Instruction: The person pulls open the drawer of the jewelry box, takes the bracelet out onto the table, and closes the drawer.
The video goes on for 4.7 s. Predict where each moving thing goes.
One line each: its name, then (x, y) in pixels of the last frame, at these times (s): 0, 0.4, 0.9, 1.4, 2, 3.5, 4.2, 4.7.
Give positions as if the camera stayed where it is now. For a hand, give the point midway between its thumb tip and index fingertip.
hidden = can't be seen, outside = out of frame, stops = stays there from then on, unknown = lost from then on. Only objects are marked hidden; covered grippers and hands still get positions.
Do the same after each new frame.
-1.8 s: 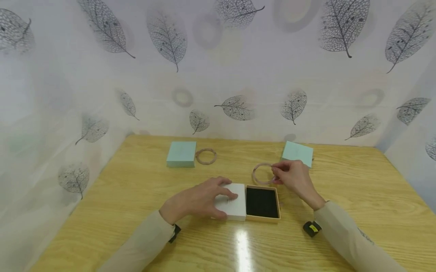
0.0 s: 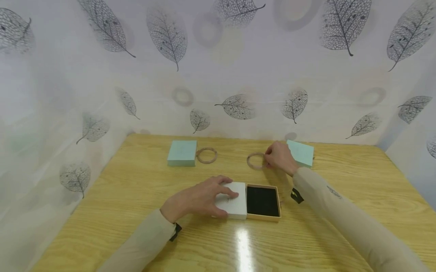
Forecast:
right hand: (266, 157) (265, 155) (266, 156) (265, 157) (267, 158) (277, 198) stops

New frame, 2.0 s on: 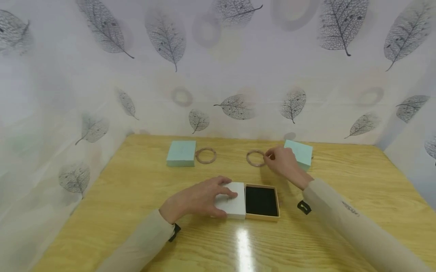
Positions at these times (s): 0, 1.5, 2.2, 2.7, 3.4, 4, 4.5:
right hand: (265, 158) (276, 198) (275, 198) (274, 197) stops

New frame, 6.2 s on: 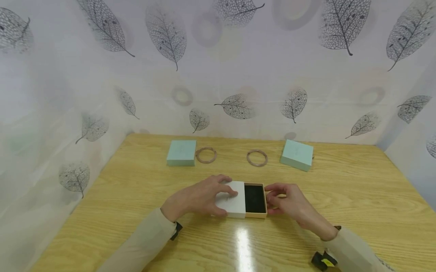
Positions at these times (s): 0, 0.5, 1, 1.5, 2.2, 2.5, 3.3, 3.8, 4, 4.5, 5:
right hand: (266, 195) (265, 194) (263, 194) (260, 194) (257, 194) (256, 194) (254, 194) (253, 194) (252, 193) (249, 193) (248, 194)

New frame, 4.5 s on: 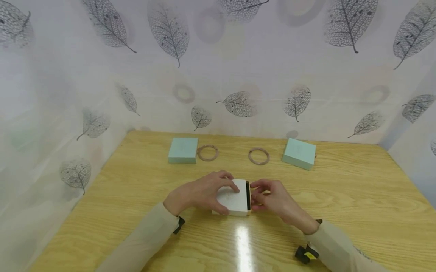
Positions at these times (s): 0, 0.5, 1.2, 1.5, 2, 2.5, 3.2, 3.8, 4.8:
right hand: (251, 192) (250, 193) (248, 192) (247, 192) (249, 190) (267, 190) (280, 188) stops

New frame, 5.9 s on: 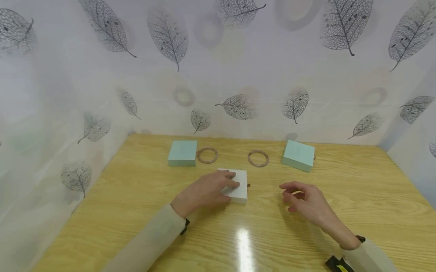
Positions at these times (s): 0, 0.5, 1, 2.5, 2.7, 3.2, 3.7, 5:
white jewelry box with drawer: (232, 186) (232, 181) (233, 176) (234, 166) (235, 165) (235, 162) (235, 158) (235, 155)
left hand: (234, 193) (235, 188) (236, 183) (238, 172) (238, 171) (238, 167) (238, 164) (238, 159)

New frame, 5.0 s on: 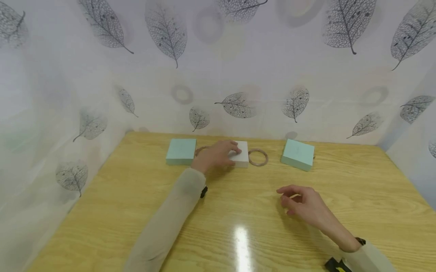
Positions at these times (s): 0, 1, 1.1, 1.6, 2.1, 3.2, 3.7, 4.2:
mint green jewelry box: (298, 154) (298, 154) (298, 154) (297, 157) (291, 166) (290, 176) (284, 182) (277, 188)
left hand: (238, 159) (285, 168) (287, 167) (288, 173) (283, 183) (289, 183) (281, 189) (274, 197)
right hand: (279, 196) (305, 196) (307, 196) (309, 196) (308, 196) (312, 193) (314, 196) (312, 197)

